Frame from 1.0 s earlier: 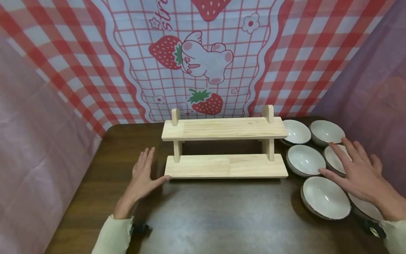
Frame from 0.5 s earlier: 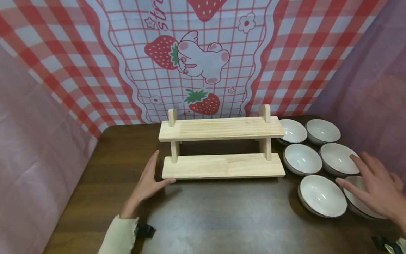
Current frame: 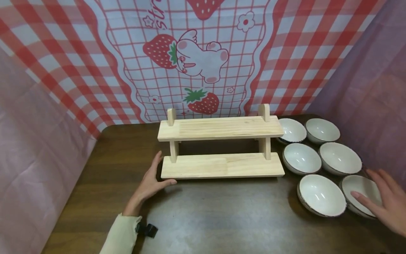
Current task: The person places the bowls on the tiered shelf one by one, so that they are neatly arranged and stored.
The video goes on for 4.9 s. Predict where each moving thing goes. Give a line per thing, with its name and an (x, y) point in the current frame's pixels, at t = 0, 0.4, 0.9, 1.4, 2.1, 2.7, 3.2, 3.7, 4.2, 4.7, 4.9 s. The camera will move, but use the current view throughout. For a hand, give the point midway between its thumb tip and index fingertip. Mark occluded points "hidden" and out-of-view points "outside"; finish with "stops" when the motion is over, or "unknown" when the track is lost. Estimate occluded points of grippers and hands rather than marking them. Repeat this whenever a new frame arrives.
white ceramic bowl with dark rim: (362, 195) (362, 195) (365, 197) (365, 197) (366, 197) (368, 198) (372, 196) (367, 184) (342, 166) (315, 151) (305, 148)
right hand: (363, 178) (366, 186) (367, 192) (368, 194) (371, 195) (373, 196) (375, 192) (371, 184) (345, 165) (319, 153) (309, 149)

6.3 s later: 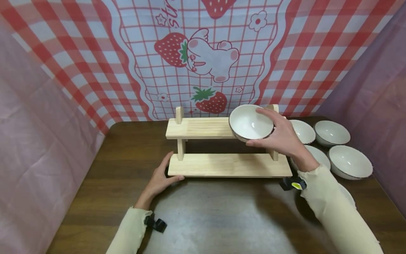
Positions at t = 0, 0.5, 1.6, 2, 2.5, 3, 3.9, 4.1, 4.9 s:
white ceramic bowl with dark rim: (251, 123) (230, 119) (199, 117) (194, 116) (190, 117) stops
right hand: (254, 125) (235, 121) (204, 119) (200, 118) (195, 119) (194, 119) (201, 117) (206, 118) (229, 130)

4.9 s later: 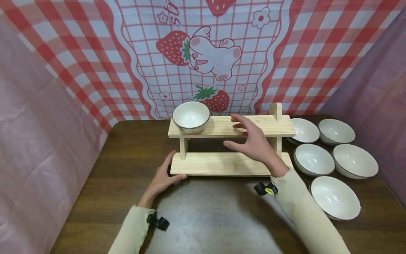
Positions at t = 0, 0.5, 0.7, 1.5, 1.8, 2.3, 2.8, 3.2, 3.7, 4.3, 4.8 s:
right hand: (231, 129) (252, 137) (261, 141) (312, 164) (329, 172) (345, 187) (344, 195) (338, 196) (335, 198) (338, 197) (340, 197)

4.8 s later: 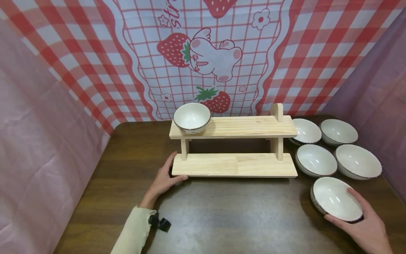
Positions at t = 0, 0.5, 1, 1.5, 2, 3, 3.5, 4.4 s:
white ceramic bowl with dark rim: (337, 200) (339, 200) (339, 197) (335, 190) (322, 177) (303, 154) (289, 143) (266, 129)
right hand: (343, 198) (344, 198) (344, 196) (339, 191) (326, 178) (307, 155) (293, 144) (270, 129)

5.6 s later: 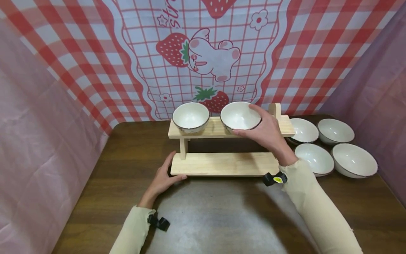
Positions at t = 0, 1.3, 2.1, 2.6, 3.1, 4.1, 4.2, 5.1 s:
white ceramic bowl with dark rim: (240, 117) (232, 116) stops
right hand: (245, 117) (237, 116) (239, 114) (244, 114) (252, 116) (275, 129) (278, 131) (311, 142)

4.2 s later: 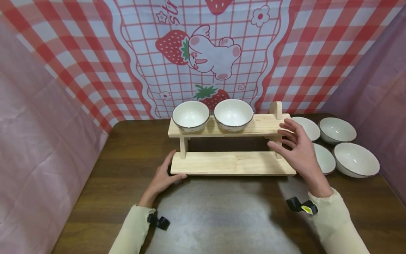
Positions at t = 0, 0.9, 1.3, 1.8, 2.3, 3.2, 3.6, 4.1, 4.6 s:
right hand: (279, 130) (313, 141) (330, 145) (350, 148) (364, 151) (378, 157) (373, 159) (369, 162) (361, 161)

